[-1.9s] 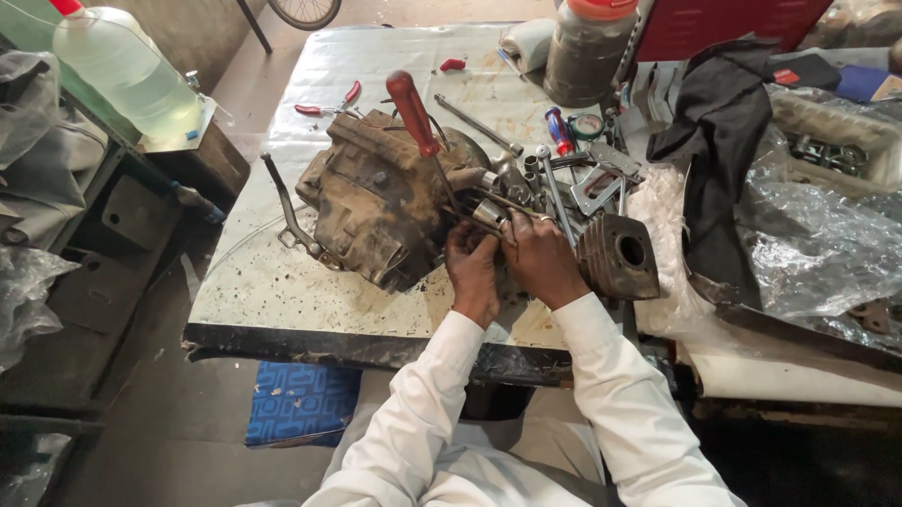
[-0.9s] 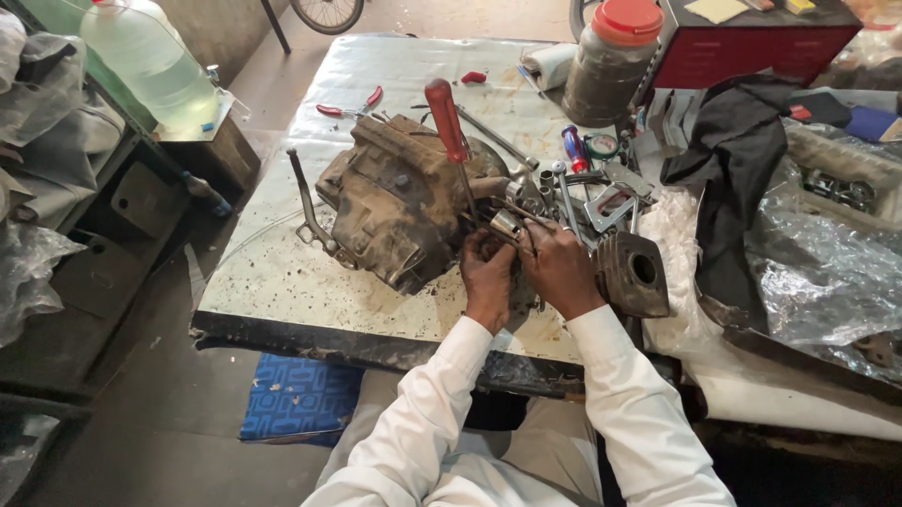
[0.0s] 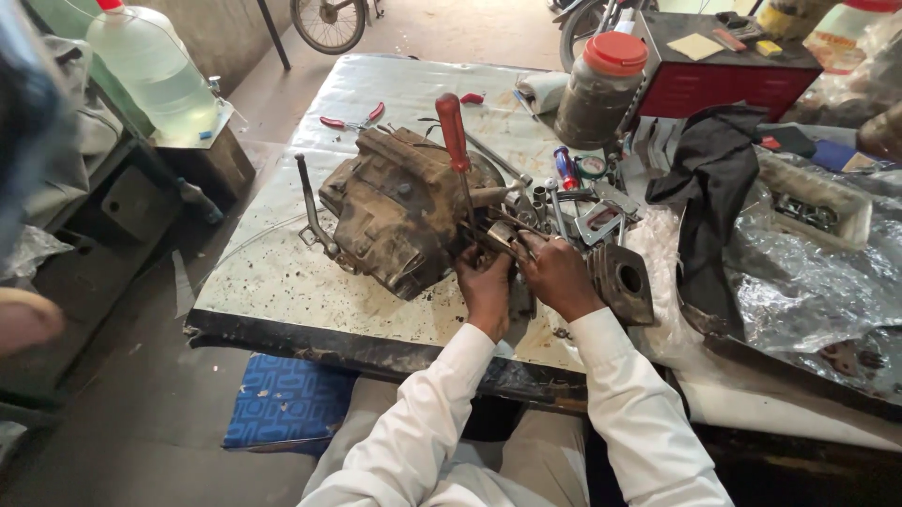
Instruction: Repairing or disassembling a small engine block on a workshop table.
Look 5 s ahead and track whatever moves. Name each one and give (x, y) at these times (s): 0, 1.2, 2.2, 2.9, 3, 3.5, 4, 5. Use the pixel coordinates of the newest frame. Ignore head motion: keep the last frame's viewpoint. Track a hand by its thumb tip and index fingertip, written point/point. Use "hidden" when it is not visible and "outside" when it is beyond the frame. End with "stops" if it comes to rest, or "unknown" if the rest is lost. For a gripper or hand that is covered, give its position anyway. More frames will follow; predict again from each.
dusty engine crankcase: (402, 207) (402, 207) (402, 207) (402, 207) (402, 207) (401, 217) (392, 202) (392, 187)
left hand: (507, 252)/(482, 244) (512, 255)/(483, 245) (511, 252)/(486, 239) (508, 253)/(498, 244) (503, 259)/(491, 248) (494, 272)/(480, 253) (464, 248)/(457, 237) (447, 203)/(446, 201)
right hand: (518, 249)/(522, 235) (517, 248)/(525, 235) (516, 245)/(520, 235) (514, 246)/(518, 239) (512, 254)/(515, 243) (539, 276)/(544, 258) (481, 290)/(489, 269) (507, 228)/(495, 220)

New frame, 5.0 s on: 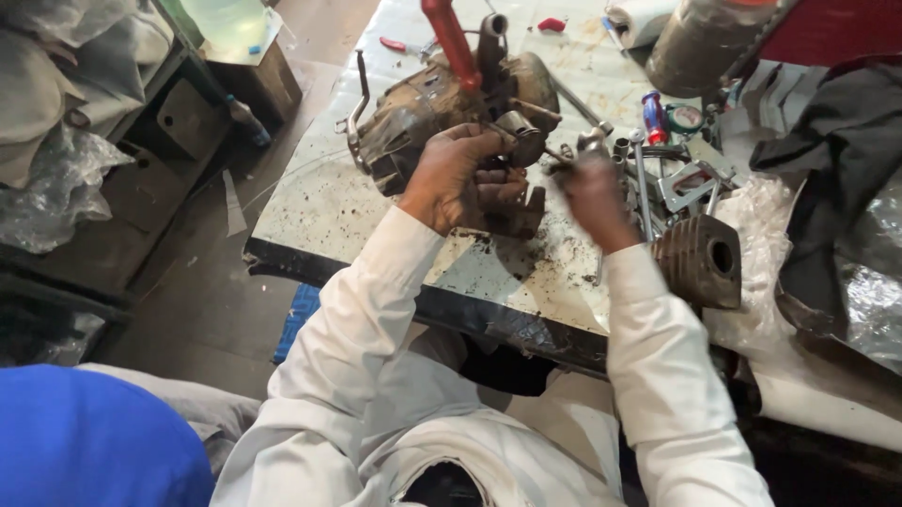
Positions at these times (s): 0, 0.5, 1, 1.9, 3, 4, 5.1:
dusty engine crankcase: (440, 120) (411, 129) (438, 131) (440, 137) (448, 155) stops
left hand: (502, 137)/(502, 135) (492, 139)/(497, 140) (498, 154)/(495, 152) (504, 188)/(501, 180) (505, 247)/(504, 220) (506, 245)/(506, 217) (514, 241)/(505, 224)
right hand: (562, 174)/(549, 165) (438, 51)/(457, 33) unknown

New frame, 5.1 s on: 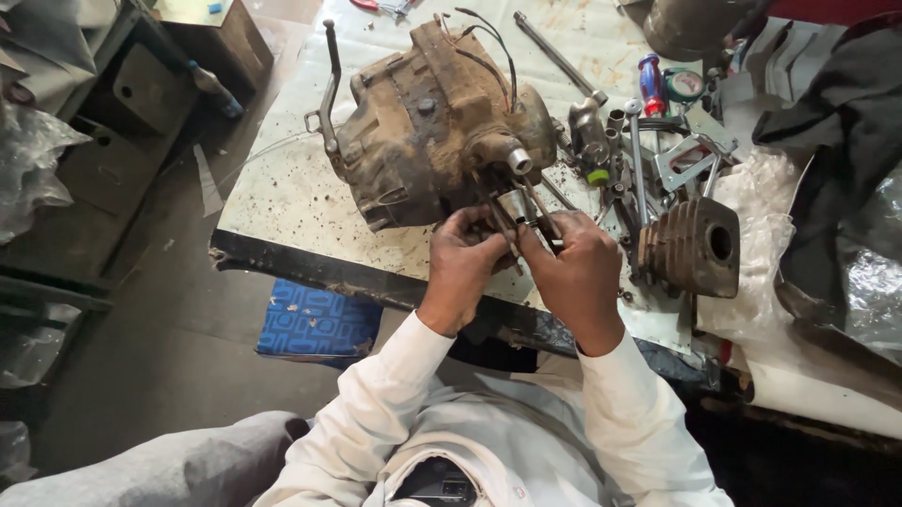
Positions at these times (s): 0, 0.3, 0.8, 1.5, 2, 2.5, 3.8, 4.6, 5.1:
dusty engine crankcase: (430, 134) (430, 134) (430, 134) (430, 134) (430, 134) (452, 113) (463, 95) stops
left hand: (509, 230)/(497, 209) (511, 232)/(507, 209) (507, 231)/(507, 205) (488, 225)/(495, 204) (503, 240)/(504, 196) (526, 236)/(568, 203) (507, 201)/(550, 174) (517, 203)/(551, 170) (516, 207)/(549, 169)
right hand: (525, 228)/(538, 222) (526, 225)/(544, 223) (525, 226)/(540, 227) (513, 241)/(541, 215) (516, 235)/(553, 205) (514, 257)/(546, 236) (518, 209)/(567, 178) stops

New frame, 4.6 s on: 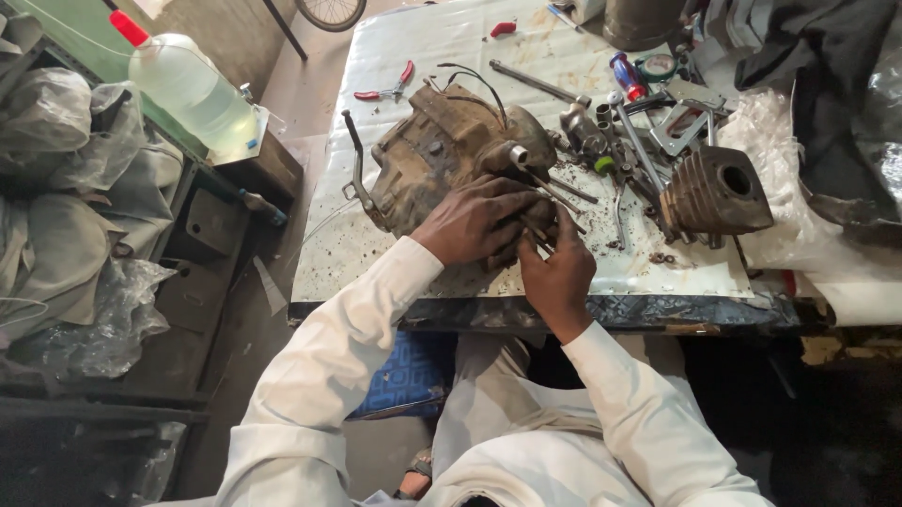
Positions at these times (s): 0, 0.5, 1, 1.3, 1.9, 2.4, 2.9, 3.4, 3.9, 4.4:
dusty engine crankcase: (444, 155) (444, 155) (444, 155) (444, 155) (444, 155) (444, 155) (444, 155) (441, 163) (434, 163) (433, 175)
left hand: (517, 230)/(538, 195) (518, 233)/(537, 195) (517, 231)/(535, 190) (518, 231)/(534, 186) (514, 243)/(540, 209) (523, 252)/(540, 205) (520, 244)/(536, 204) (514, 238)/(530, 200) (504, 235)/(523, 200) (506, 238)/(521, 198)
right hand: (523, 237)/(554, 201) (525, 237)/(556, 200) (523, 236)/(558, 197) (528, 237)/(561, 197) (531, 242)/(564, 203) (605, 259)/(610, 252) outside (546, 269)/(576, 232) (515, 238)/(539, 213) (512, 242)/(540, 206)

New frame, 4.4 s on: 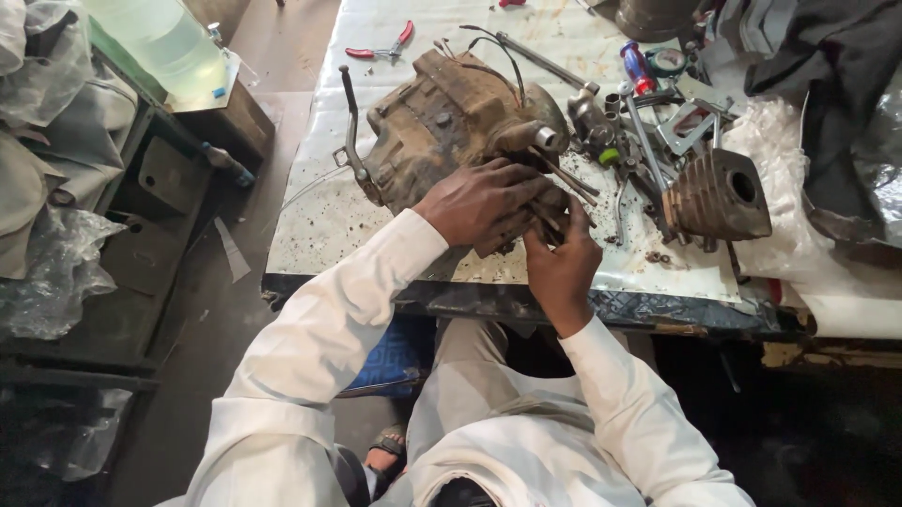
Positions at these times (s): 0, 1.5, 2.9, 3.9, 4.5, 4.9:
finned cylinder barrel: (719, 196) (719, 196) (691, 285) (662, 281) (633, 256) (620, 240)
left hand: (526, 219)/(548, 179) (536, 236)/(543, 206) (530, 219)/(553, 221) (561, 226)/(572, 219) (567, 224)/(579, 222) (551, 211)/(584, 207)
right hand: (528, 224)/(563, 189) (830, 210)/(830, 220) (726, 259)/(706, 236) (676, 250)/(667, 230) (637, 241)/(628, 223) (615, 217)/(605, 203)

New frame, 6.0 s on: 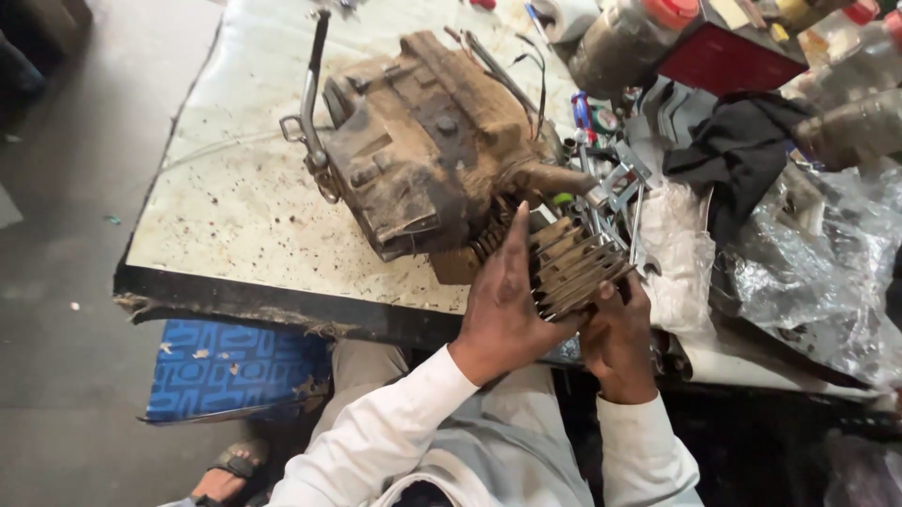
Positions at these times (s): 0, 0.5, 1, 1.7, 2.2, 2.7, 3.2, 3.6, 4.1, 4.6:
dusty engine crankcase: (430, 145) (418, 137) (457, 72) (461, 46) (430, 64) (430, 87) (417, 99) (418, 111) (424, 105) (440, 113)
finned cylinder barrel: (575, 266) (587, 222) (586, 33) outside outside (540, 27) (542, 75) (547, 119) (538, 129) (564, 163)
finned cylinder head: (465, 256) (465, 256) (465, 256) (465, 256) (465, 256) (465, 256) (465, 256) (465, 256) (465, 256) (485, 225)
left hand: (584, 314)/(516, 201) (608, 253)/(518, 137) outside outside outside outside (582, 57)/outside (576, 118)/outside (538, 138)/(533, 10) (547, 155)/(551, 27)
right hand: (607, 282)/(599, 249) (640, 204)/(616, 180) outside outside outside outside (532, 65)/(512, 29) (565, 61)/(540, 48) (566, 59)/(555, 64) (546, 216)/(572, 143)

